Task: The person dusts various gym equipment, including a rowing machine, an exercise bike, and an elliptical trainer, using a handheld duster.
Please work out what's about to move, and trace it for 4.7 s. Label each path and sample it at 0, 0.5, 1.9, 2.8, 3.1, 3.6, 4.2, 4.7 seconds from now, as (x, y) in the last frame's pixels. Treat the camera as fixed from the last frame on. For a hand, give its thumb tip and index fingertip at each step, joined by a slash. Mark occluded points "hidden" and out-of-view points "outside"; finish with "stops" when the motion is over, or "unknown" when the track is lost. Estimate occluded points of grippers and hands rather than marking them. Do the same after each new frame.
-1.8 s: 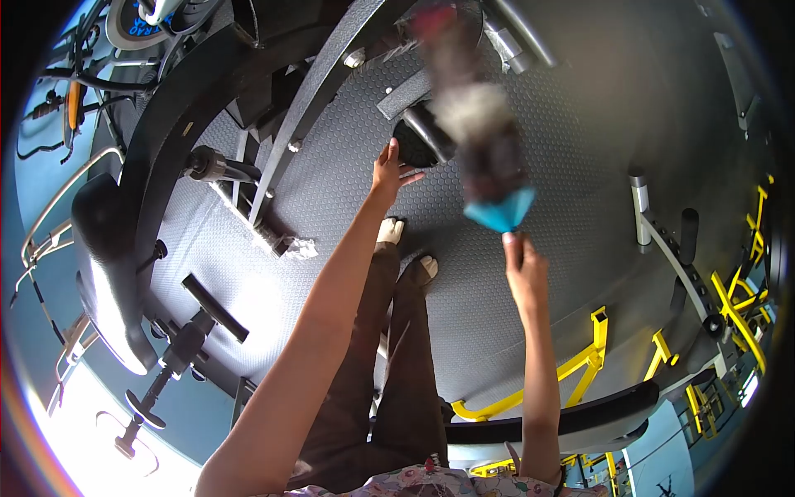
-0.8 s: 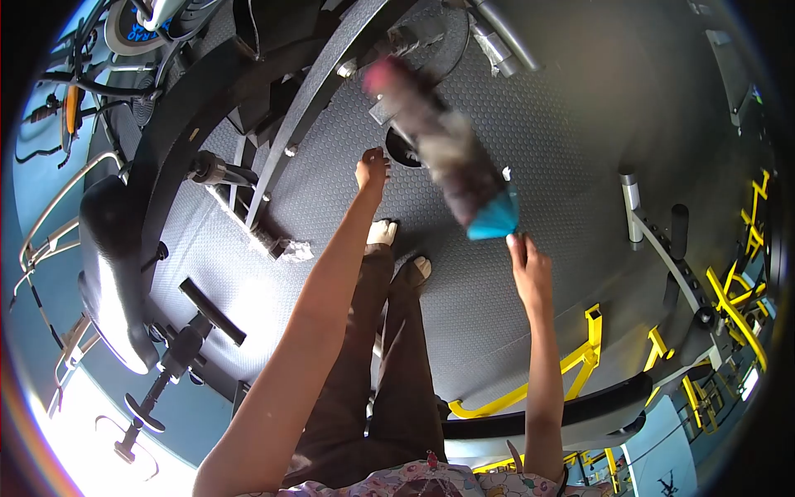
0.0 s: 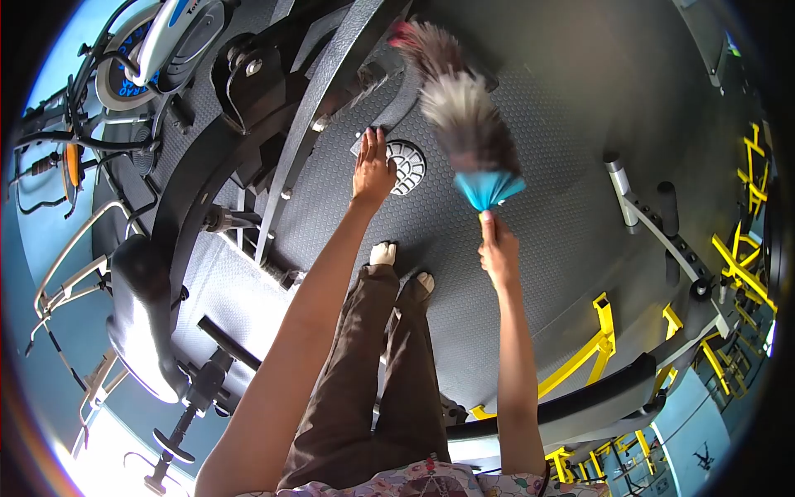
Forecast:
feather duster with turquoise collar: (468, 128) (422, 68) (453, 97) (517, 105) (543, 136) (534, 99) (535, 88) (563, 24)
left hand: (389, 161)/(378, 129) (389, 162)/(391, 125) (381, 159)/(383, 130) (450, 63)/(439, 64) (427, 59)/(415, 57) (359, 56)/(376, 48) (384, 31)/(365, 29) (367, 50)/(383, 39)
right hand: (486, 215)/(481, 231) (418, 103)/(406, 134) (441, 196)/(420, 208) (548, 206)/(538, 225) (616, 227)/(614, 234) (600, 166)/(598, 176) (592, 162)/(590, 177) (623, 120)/(612, 132)

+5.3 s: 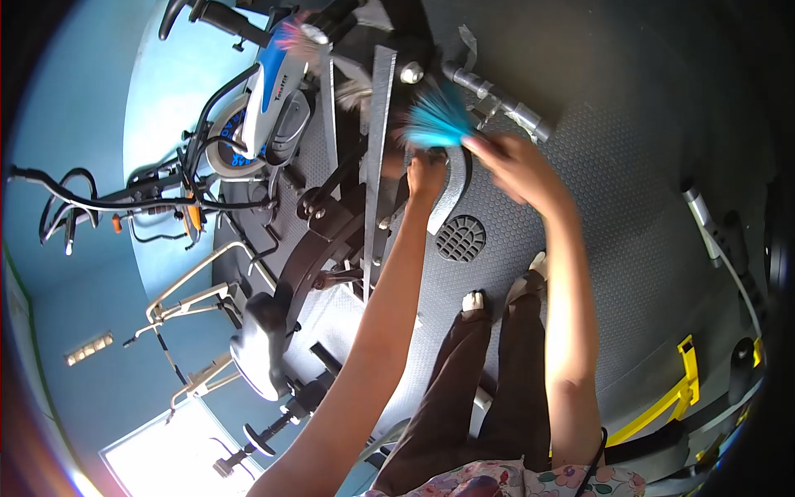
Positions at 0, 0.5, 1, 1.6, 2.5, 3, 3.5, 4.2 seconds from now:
feather duster with turquoise collar: (404, 109) (561, 226) (408, 61) (400, 32) outside outside hidden hidden
left hand: (443, 155)/(415, 135) (411, 188)/(404, 168) (403, 190)/(351, 159) (419, 214)/(360, 159) (406, 217)/(348, 155) outside outside unknown
right hand: (471, 144)/(479, 164) (635, 373)/(638, 382) (556, 218)/(572, 245) (607, 244)/(604, 276) unknown

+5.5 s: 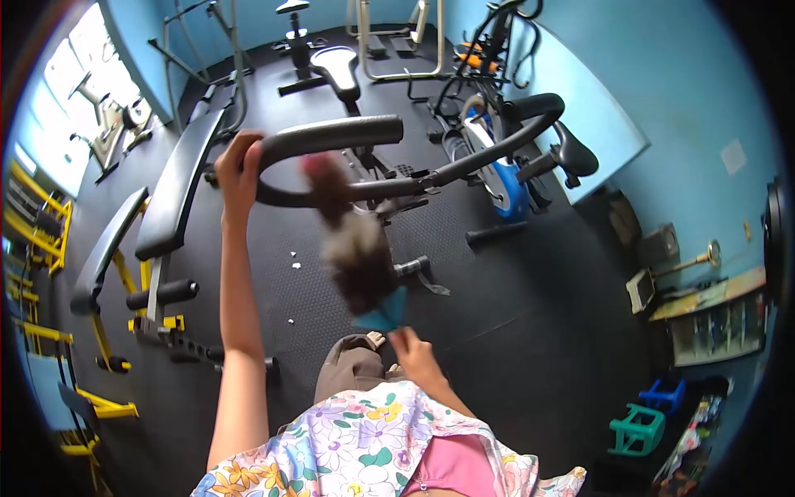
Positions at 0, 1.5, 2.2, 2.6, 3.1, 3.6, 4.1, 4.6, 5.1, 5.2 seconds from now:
feather duster with turquoise collar: (358, 252) (431, 271) (289, 251) (294, 237) (349, 268) (422, 237) (405, 231) (403, 249) (484, 232) (483, 230)
left hand: (260, 140)/(261, 139) (259, 147)/(270, 136) (195, 147)/(228, 121) (189, 155)/(205, 135) (237, 143)/(258, 141) (235, 147)/(260, 160) (234, 148)/(260, 151) (236, 150)/(259, 148) (235, 148)/(258, 153) (239, 151)/(258, 158)
right hand: (393, 335)/(399, 335) (409, 372)/(395, 379) (323, 368)/(323, 371) (328, 352)/(327, 347) (385, 330)/(388, 344) (432, 306)/(428, 312) (420, 288)/(423, 292) (428, 294)/(431, 299) (517, 307)/(522, 310) (517, 291)/(521, 295)

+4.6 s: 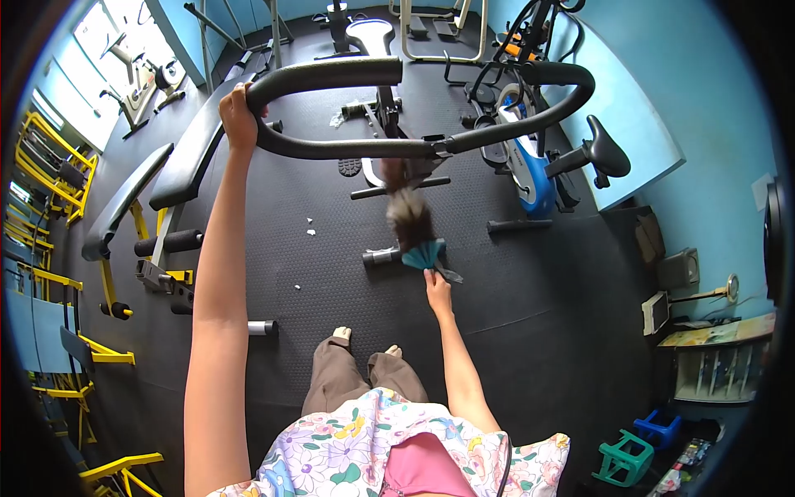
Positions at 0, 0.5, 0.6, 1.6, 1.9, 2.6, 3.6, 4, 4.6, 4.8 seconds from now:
feather duster with turquoise collar: (411, 217) (496, 203) (494, 198) (524, 159) (563, 144) (584, 148) (612, 145) (618, 160) (636, 201) (651, 202)
left hand: (236, 85)/(262, 87) (237, 85)/(261, 93) (240, 87)/(261, 97) (225, 97)/(237, 93) (217, 101)/(232, 94) (405, 25)/(405, 26) (570, 56)/(553, 64) (569, 57)/(553, 65) (555, 55)/(541, 56) (558, 55)/(540, 54)
right hand: (430, 269)/(434, 276) (523, 294)/(528, 300) (525, 274)/(529, 281) (567, 226)/(566, 239) (590, 205)/(588, 216) (625, 216)/(624, 230) (643, 224)/(639, 237) (634, 235)/(624, 248) (647, 260)/(640, 274) (652, 244)/(645, 255)

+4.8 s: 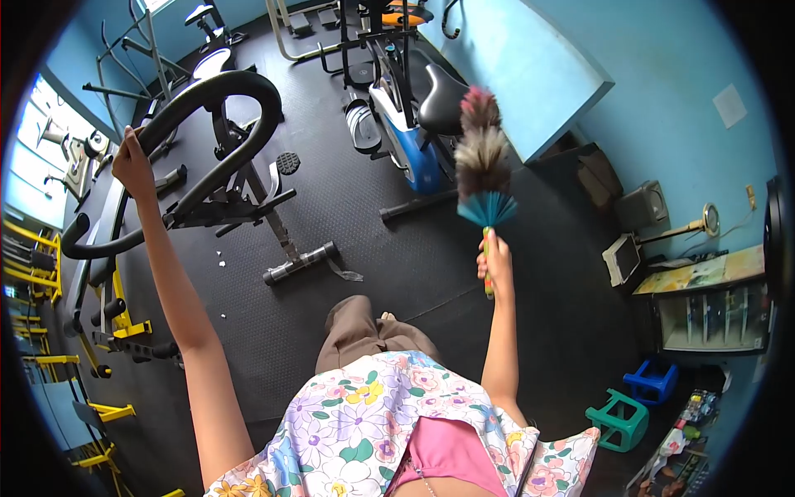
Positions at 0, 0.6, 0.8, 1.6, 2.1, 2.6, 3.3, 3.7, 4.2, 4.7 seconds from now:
feather duster with turquoise collar: (482, 164) (458, 108) (401, 85) (232, 144) (242, 144) (244, 132) (242, 113) (236, 124) (255, 136) (265, 119)
left hand: (128, 129)/(137, 127) (121, 145)/(133, 141) (122, 132)/(140, 133) (116, 136)/(136, 133) (117, 158)/(130, 160) (309, 191)/(318, 190) (211, 168)/(197, 178) (232, 156)/(202, 164) (235, 159)/(206, 164) unknown
right hand: (494, 230)/(483, 249) (475, 162)/(470, 181) (439, 134)/(436, 153) (273, 123)/(286, 128) (273, 105)/(283, 109) (275, 101)/(284, 103) (275, 88)/(283, 86) (268, 102)/(277, 102) (288, 122)/(294, 126) (289, 115)/(295, 122)

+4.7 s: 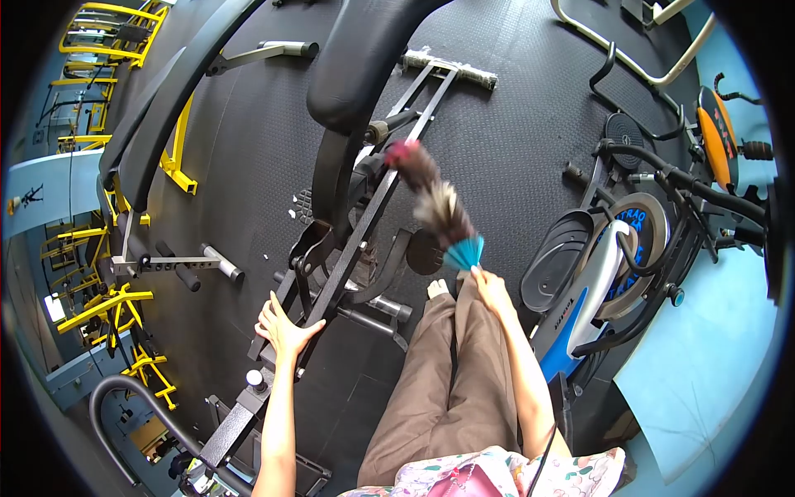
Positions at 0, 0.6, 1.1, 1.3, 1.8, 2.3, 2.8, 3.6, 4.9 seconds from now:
feather duster with turquoise collar: (440, 209) (457, 181) (436, 137) (450, 149) (450, 150) (432, 126) (461, 149) (446, 65) (471, 9)
right hand: (473, 273)/(474, 283) (468, 238)/(465, 255) (470, 186)/(470, 200) (493, 198)/(493, 204) (519, 176)/(528, 184) (484, 146)/(494, 155) (517, 169)/(522, 175) (462, 95)/(464, 103) (511, 9)/(525, 12)

